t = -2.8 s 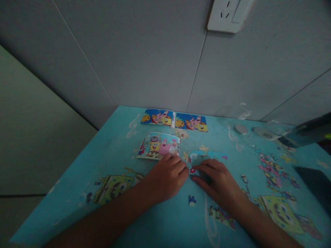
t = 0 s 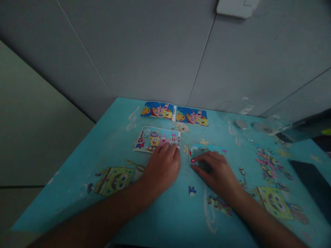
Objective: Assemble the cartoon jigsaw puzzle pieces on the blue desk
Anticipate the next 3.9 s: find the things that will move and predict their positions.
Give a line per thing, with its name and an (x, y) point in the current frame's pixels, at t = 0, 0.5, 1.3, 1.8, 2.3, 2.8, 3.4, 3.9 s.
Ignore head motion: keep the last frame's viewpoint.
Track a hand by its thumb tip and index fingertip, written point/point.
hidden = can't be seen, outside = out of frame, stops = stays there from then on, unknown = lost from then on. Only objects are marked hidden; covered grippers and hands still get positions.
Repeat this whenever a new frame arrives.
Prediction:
small red-edged puzzle piece: hidden (235, 181) (235, 181) (241, 183) (222, 170) (191, 157) (192, 160) (192, 160)
left hand: (178, 158)/(180, 151) (178, 158)/(180, 151) (178, 159)/(178, 150) (178, 158)/(179, 152) (179, 159)/(180, 152) (184, 162)/(186, 157) (188, 166)/(192, 159) (188, 167)/(193, 160)
right hand: (195, 166)/(195, 162) (232, 146)/(228, 146) (241, 169)/(239, 170) (243, 186)/(238, 182) (226, 171)/(223, 171) (194, 157)/(192, 157) (197, 164)/(192, 162) (197, 165)/(194, 164)

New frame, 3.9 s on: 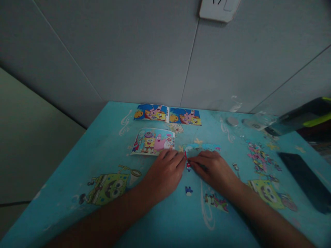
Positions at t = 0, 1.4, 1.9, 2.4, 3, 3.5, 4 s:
dark blue corner puzzle piece: (189, 191) (189, 191) (189, 191) (189, 191) (191, 194) (190, 191) (189, 171)
right hand: (193, 165)/(189, 164) (192, 168)/(188, 168) (200, 157)/(196, 156) (206, 150)/(202, 150) (192, 198)/(190, 191) (191, 192)/(189, 191) (192, 175)/(191, 174)

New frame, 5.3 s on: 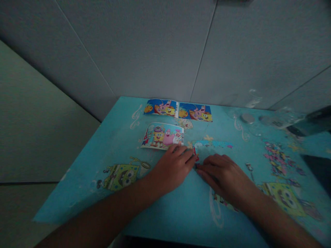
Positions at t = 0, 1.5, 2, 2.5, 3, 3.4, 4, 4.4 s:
left hand: (193, 165)/(197, 159) (189, 164)/(196, 159) (186, 163)/(197, 159) stops
right hand: (201, 174)/(199, 173) (241, 143)/(231, 138) (279, 134)/(267, 127) (272, 135)/(261, 129) (264, 136)/(253, 131) (261, 137)/(250, 132) (242, 145)/(234, 142) (236, 188)/(232, 181)

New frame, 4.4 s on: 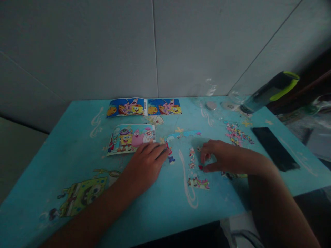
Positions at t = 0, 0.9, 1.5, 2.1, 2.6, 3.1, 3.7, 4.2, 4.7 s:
red and blue puzzle piece: (201, 167) (180, 161) (177, 158) stops
right hand: (206, 170)/(203, 164) (184, 163)/(180, 164) (180, 156)/(177, 157) (179, 159)/(174, 159) (192, 144)/(189, 144) (197, 161)/(191, 160) (234, 151)/(229, 148) (217, 160)/(211, 156) (212, 159)/(204, 156)

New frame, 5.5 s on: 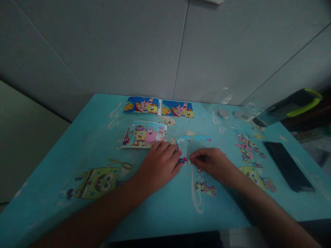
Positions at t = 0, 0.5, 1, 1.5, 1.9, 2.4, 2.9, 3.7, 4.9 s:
pink and white puzzle piece: (201, 170) (201, 170) (201, 170) (203, 166) (212, 163) stops
left hand: (183, 163)/(182, 154) (182, 163)/(182, 154) (182, 163)/(181, 155) (182, 163)/(181, 155) (181, 163)/(181, 154) (181, 163)/(181, 154) (178, 163)/(181, 153) stops
right hand: (194, 159)/(190, 162) (193, 159)/(190, 160) (208, 156)/(205, 155) (205, 169)/(201, 167) (214, 177)/(208, 172) (229, 131)/(226, 130) (230, 139)/(227, 138) (225, 159)/(227, 156) (223, 158)/(220, 155)

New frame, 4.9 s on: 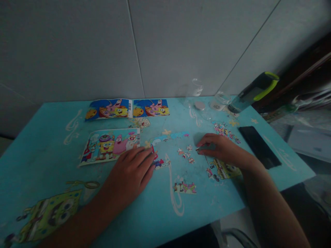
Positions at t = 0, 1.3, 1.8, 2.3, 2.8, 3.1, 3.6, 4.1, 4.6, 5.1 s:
brown and white puzzle piece: (198, 149) (170, 162) (171, 160) (172, 160) (172, 162) stops
right hand: (200, 152)/(198, 149) (174, 166)/(170, 158) (176, 164)/(173, 159) (177, 163)/(173, 159) (177, 165)/(176, 162) (175, 163)/(175, 160) (175, 165)/(171, 164) (190, 177)/(182, 170) (189, 169)/(180, 160) (200, 155)/(193, 148)

